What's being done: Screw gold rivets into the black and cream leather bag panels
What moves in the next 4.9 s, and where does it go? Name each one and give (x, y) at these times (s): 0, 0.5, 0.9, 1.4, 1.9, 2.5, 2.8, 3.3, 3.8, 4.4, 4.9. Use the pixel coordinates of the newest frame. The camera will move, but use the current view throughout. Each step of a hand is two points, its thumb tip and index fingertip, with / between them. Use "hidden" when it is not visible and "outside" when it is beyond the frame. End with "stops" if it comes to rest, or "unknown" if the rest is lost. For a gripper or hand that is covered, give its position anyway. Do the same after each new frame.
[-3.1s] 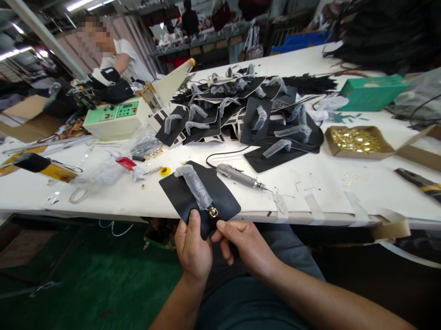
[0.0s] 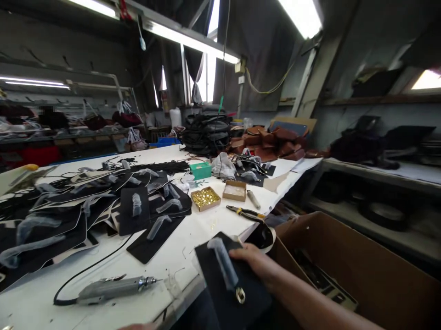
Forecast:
black and cream leather panel with handle: (156, 237) (156, 237) (150, 234) (153, 231) outside outside outside hidden hidden outside outside
right hand: (227, 251)/(225, 256) (176, 230)/(177, 227) (146, 213)/(143, 214) (146, 219)/(138, 222) outside outside unknown

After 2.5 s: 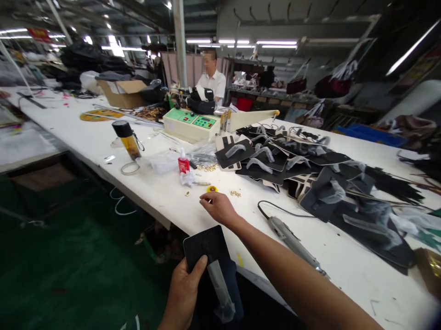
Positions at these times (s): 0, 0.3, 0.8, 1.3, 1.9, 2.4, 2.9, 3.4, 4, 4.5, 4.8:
black and cream leather panel with handle: (214, 272) (197, 268) (190, 264) (196, 268) (235, 286) (254, 290) (261, 295) (278, 316) (281, 316) (274, 304) (267, 302)
gold handle fitting: (187, 193) (185, 197) (191, 214) (202, 244) (251, 285) (279, 299) (280, 300) hidden hidden hidden hidden
left hand: (207, 255)/(207, 248) (187, 251)/(189, 245) (178, 244)/(181, 238) (191, 253)/(189, 243) (251, 303)/(242, 281) outside/(279, 311) outside/(298, 315) outside/(307, 307) (306, 290)/(289, 268) (288, 264)/(278, 257) (282, 257)/(273, 250)
right hand: (202, 201)/(200, 200) (184, 196)/(186, 197) (190, 189)/(189, 190) (202, 247)/(201, 248) (263, 298)/(262, 300) (300, 324)/outside outside/(300, 316) (316, 319)/(302, 326) (314, 283)/(299, 282) (294, 268)/(289, 273) (284, 260)/(283, 264)

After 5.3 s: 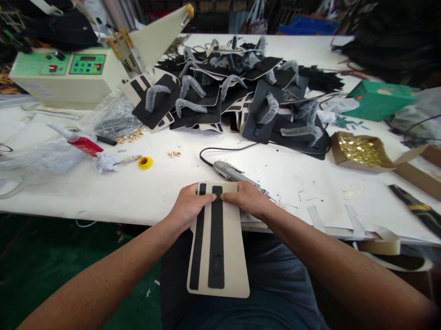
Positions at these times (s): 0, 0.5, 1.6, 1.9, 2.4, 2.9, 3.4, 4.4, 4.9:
black and cream leather panel with handle: (218, 240) (220, 236) (218, 237) (219, 237) (218, 242) (219, 225) (221, 225) (217, 238) (219, 234)
left hand: (216, 197)/(213, 194) (217, 197)/(215, 195) (218, 201)/(221, 196) (220, 202)/(221, 194) (220, 205)/(220, 197) (221, 207)/(218, 198) (222, 207)/(217, 198) (221, 204)/(219, 196) (220, 203)/(218, 196)
right hand: (222, 197)/(224, 201) (224, 197)/(226, 197) (224, 199)/(226, 200) (225, 199)/(225, 199) (243, 206)/(242, 192) (368, 202)/(360, 200) (371, 201)/(369, 195) (375, 201)/(371, 201) (370, 194)/(371, 197)

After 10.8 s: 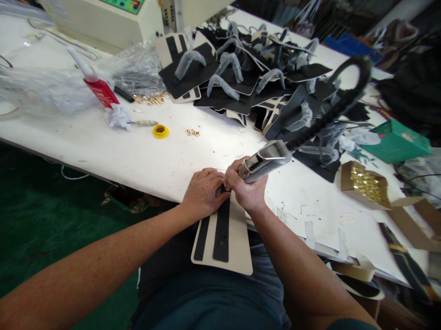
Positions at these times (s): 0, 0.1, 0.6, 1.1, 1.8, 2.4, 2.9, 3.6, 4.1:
black and cream leather panel with handle: (222, 231) (222, 227) (223, 220) (239, 240) (208, 221) (156, 219) (158, 215) (183, 233) (207, 247)
grey electric screwdriver: (258, 163) (259, 162) (280, 162) (270, 173) (276, 179) stops
gold handle fitting: hidden hidden hidden hidden hidden (172, 258) (171, 244) hidden hidden
gold handle fitting: hidden hidden hidden hidden hidden hidden (194, 133) (191, 212) (232, 233)
small gold screw rivet: hidden (227, 190) (230, 191) (234, 196) (246, 209) hidden hidden hidden hidden
left hand: (227, 192)/(227, 185) (227, 193)/(227, 184) (228, 195)/(230, 181) (232, 203)/(231, 188) (172, 216)/(135, 185) (142, 206)/(157, 195) (146, 194)/(158, 185) (178, 229)/(182, 212) (209, 249)/(204, 220)
right hand: (226, 169)/(232, 178) (227, 167)/(234, 180) (251, 162)/(246, 171) (275, 181)/(276, 172) (243, 213)/(241, 209) (203, 132)/(200, 127) (194, 137)/(196, 136) (188, 222)/(194, 216) (235, 244)/(228, 238)

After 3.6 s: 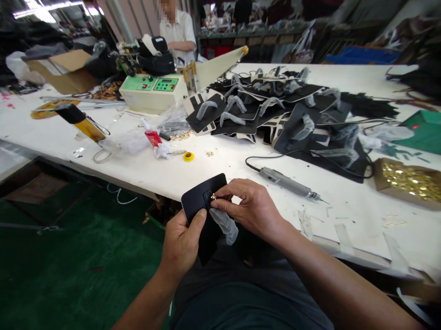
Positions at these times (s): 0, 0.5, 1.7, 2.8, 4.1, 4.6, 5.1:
black and cream leather panel with handle: (209, 215) (225, 222) (228, 222) (241, 217) (277, 249) (265, 232) (258, 229)
gold handle fitting: (213, 197) (239, 205) (243, 211) (249, 209) hidden hidden hidden
small gold screw rivet: hidden hidden hidden hidden (273, 281) (261, 257) (251, 249)
left hand: (206, 209)/(207, 203) (226, 218)/(223, 207) (229, 221)/(224, 207) (243, 234)/(249, 209) (281, 209)/(265, 188) (270, 201)/(263, 194) (270, 196)/(265, 191)
right hand: (212, 203)/(215, 201) (241, 210)/(238, 210) (247, 214)/(245, 217) (251, 212)/(247, 214) (285, 209)/(282, 214) (276, 204)/(277, 208) (277, 195)/(274, 191)

